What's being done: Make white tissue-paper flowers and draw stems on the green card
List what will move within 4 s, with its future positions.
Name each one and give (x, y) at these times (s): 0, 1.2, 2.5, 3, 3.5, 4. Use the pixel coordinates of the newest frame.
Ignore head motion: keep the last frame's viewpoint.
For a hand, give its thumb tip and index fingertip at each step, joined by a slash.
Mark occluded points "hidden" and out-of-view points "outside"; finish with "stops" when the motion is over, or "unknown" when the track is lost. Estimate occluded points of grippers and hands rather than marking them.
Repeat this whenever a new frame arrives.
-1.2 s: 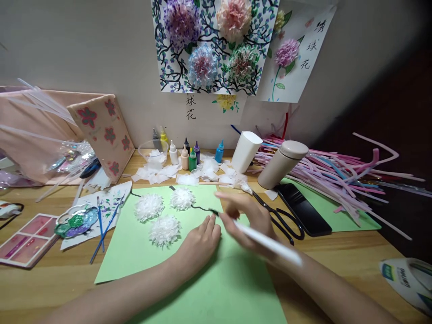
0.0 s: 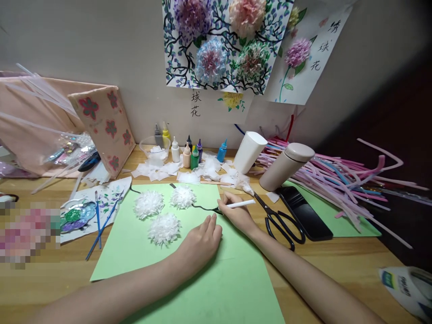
white marker pen with black tip: (234, 206) (236, 206) (241, 198) (241, 197) (239, 200) (214, 199)
right hand: (218, 201)/(226, 207) (223, 204)/(229, 207) (232, 202)/(238, 203) (231, 201)/(238, 203) (220, 198)/(225, 201) (197, 195)/(206, 202)

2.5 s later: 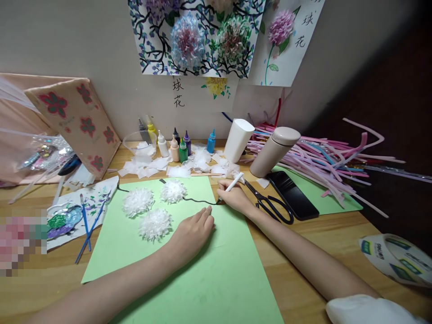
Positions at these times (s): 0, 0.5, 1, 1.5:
white marker pen with black tip: (230, 187) (230, 187) (227, 190) (203, 190)
right hand: (221, 191)/(227, 193) (221, 191)/(227, 193) (209, 190)/(214, 191) (186, 189)/(196, 194)

